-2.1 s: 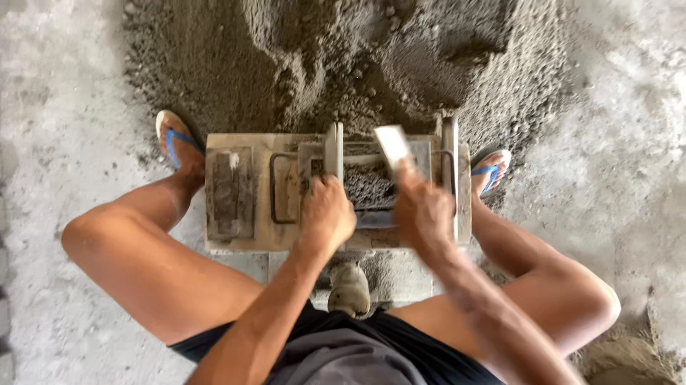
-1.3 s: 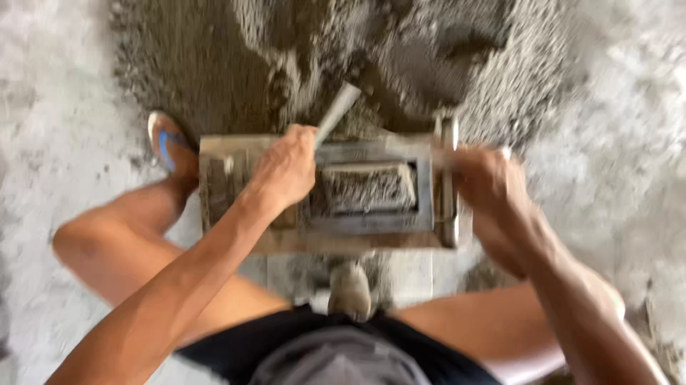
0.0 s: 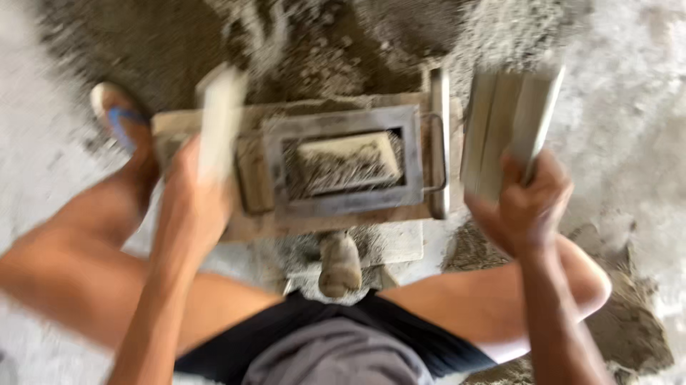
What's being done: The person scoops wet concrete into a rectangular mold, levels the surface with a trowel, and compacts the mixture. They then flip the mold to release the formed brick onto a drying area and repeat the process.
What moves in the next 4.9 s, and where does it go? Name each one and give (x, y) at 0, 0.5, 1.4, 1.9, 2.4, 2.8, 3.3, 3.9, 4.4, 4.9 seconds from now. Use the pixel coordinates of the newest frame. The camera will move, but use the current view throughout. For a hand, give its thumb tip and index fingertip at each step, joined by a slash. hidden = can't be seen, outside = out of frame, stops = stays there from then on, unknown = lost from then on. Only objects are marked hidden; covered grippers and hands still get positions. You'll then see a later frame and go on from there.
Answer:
small metal scraper plate: (218, 123) (239, 95) (319, 58) stops
wide metal scraper plate: (512, 128) (451, 132) (390, 52) stops
light wooden press with block handle: hidden hidden hidden (153, 350) (177, 300) (80, 317) (240, 207) (354, 166) (358, 174) (329, 183)
steel pipe: (439, 144) (439, 144) (439, 144) (439, 144) (439, 144) (439, 144) (439, 144) (443, 147) (554, 187) (393, 209)
left hand: (224, 186)/(219, 139) (228, 119)/(226, 127) (243, 155)/(244, 167) (68, 214)/(49, 190) (201, 280)/(169, 283) (105, 306)/(89, 295) (301, 212)/(266, 168) (413, 195)/(383, 152) (399, 196)/(377, 153) (304, 220)/(296, 155)
right hand: (496, 174)/(493, 177) (458, 149)/(458, 168) (443, 142)/(437, 156) (232, 117)/(253, 130) (114, 306)/(112, 297) (32, 301)/(34, 297) (452, 140)/(455, 138) (440, 143)/(444, 144) (590, 114)/(558, 130) (369, 207)/(375, 219)

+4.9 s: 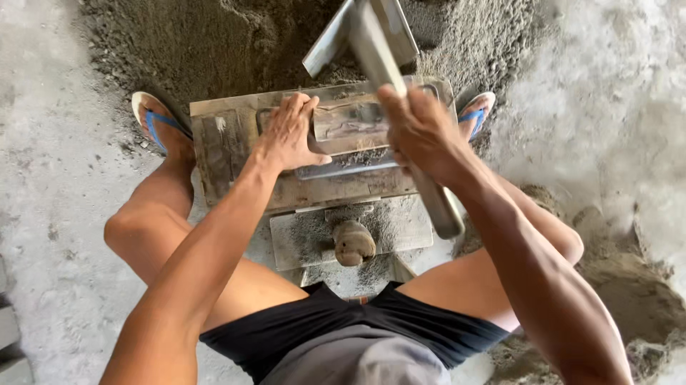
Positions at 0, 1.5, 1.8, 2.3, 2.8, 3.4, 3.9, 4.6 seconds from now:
light wooden press with block handle: (348, 123) (349, 126) (354, 128) (361, 127) (359, 123) (364, 121) (174, 98) (164, 212)
steel pipe: (405, 118) (420, 91) (382, 139) (381, 166) (404, 161) (417, 118) stops
left hand: (326, 171)/(318, 112) (327, 174)/(316, 113) (323, 176)/(316, 115) (326, 174)/(315, 111) (363, 154)/(350, 103) (373, 147)/(371, 115) (234, 118)/(202, 74) (205, 194)/(180, 183)
right hand: (386, 101)/(390, 127) (407, 119)/(424, 95) (378, 128)/(373, 156) (374, 132)/(370, 168) (408, 132)/(395, 163) (410, 127)/(398, 110) (257, 109)/(226, 64) (182, 194)/(161, 173)

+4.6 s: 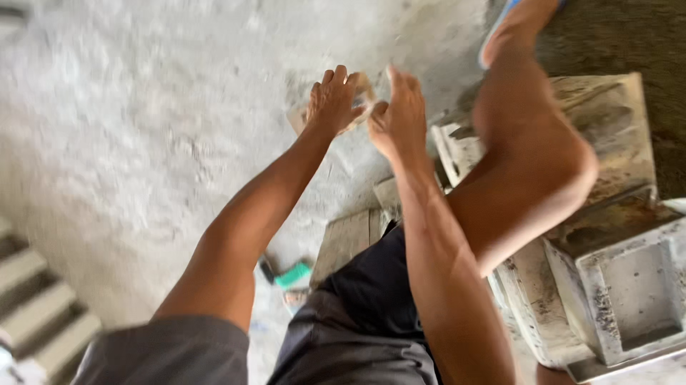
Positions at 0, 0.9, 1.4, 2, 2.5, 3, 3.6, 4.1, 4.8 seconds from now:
light wooden press with block handle: (334, 105) hidden hidden hidden hidden hidden hidden hidden (353, 180)
flat gray trowel plate: hidden hidden outside outside outside outside (620, 258) (652, 222) (653, 223)
left hand: (361, 116)/(352, 87) (544, 233)/(557, 188) outside outside outside outside (552, 178)/(561, 152) (513, 126)/(527, 100) (539, 170)/(555, 143)
right hand: (388, 112)/(389, 78) (584, 244)/(577, 208) outside outside outside outside (573, 269)/(580, 270) (602, 224)/(650, 217) (620, 234)/(636, 238)

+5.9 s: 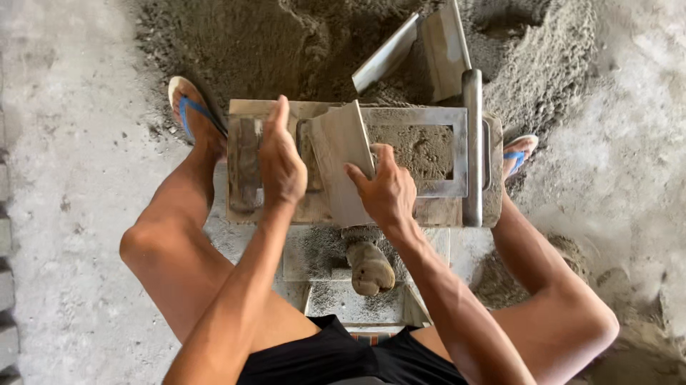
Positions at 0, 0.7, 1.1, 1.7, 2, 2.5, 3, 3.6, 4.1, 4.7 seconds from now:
flat gray trowel plate: (345, 163) (486, 119) (493, 125) (410, 135) (351, 164) (513, 165) outside (658, 325) hidden hidden
left hand: (282, 136)/(284, 101) (361, 140)/(356, 107) (362, 140)/(360, 106) (337, 143)/(340, 108) (309, 145)/(309, 106) (383, 142)/(388, 110) (661, 321)/(653, 315) (553, 123)/(562, 116) (466, 70)/(477, 57) (271, 144)/(243, 154)
right hand: (356, 170)/(379, 154) (484, 133)/(506, 127) (472, 143)/(488, 128) (412, 152)/(442, 147) (352, 170)/(377, 153) (507, 168)/(540, 152) outside (517, 227)/(514, 203) (510, 94)/(506, 85) (397, 174)/(390, 159)

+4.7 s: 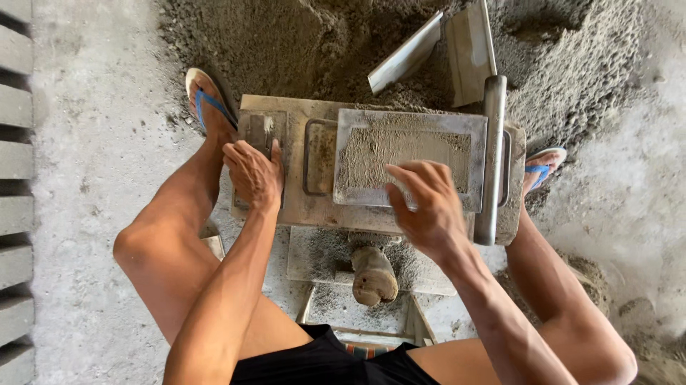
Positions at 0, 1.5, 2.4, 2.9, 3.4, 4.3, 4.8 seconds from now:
steel pipe: (490, 160) (505, 209) (453, 171) (425, 197) (435, 200) (421, 213) (466, 216)
dark mold lid with block handle: (260, 158) (408, 153) (395, 165) (404, 150) (400, 161) stops
left hand: (276, 147)/(248, 155) (433, 186)/(423, 141) (378, 198)/(375, 138) (382, 199)/(377, 137) (387, 197)/(377, 135) (384, 199)/(376, 138) (383, 179)/(369, 133)
right hand: (396, 188)/(389, 172) (525, 193)/(518, 181) (426, 166)/(417, 191) (410, 178)/(403, 207) (426, 171)/(416, 198) (414, 180)/(406, 208) (471, 183)/(447, 209)

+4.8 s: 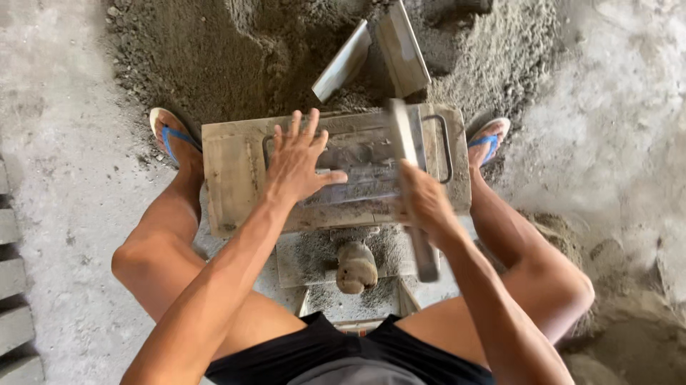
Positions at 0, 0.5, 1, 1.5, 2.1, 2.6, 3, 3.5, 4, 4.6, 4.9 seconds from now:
rectangular metal mold with handles: (357, 157) (360, 159) (358, 167) (336, 104) (373, 287) (367, 262) (360, 242) stops
steel pipe: (413, 190) (449, 154) stops
dark mold lid with block handle: (357, 155) (357, 155) (357, 168) (336, 100) (372, 291) (370, 284) (370, 284) (383, 287) (312, 218) (240, 173) (246, 173)
left hand: (339, 173)/(320, 135) (273, 133)/(274, 150) (269, 152)/(276, 167) (256, 79)/(250, 95) (285, 261)/(289, 276) (303, 248)/(305, 247) (298, 250)/(298, 262) (397, 314)/(387, 276) (329, 238)/(302, 214) (263, 169)/(229, 164) (278, 224)/(299, 226)
right hand: (410, 162)/(398, 188) (445, 160)/(459, 155) (433, 126)/(428, 133) (413, 62)/(408, 77) (458, 245)/(449, 251) (432, 238)/(425, 246) (445, 248)/(438, 238) (425, 313)/(424, 289) (338, 225)/(329, 203) (277, 157)/(266, 140) (457, 216)/(454, 205)

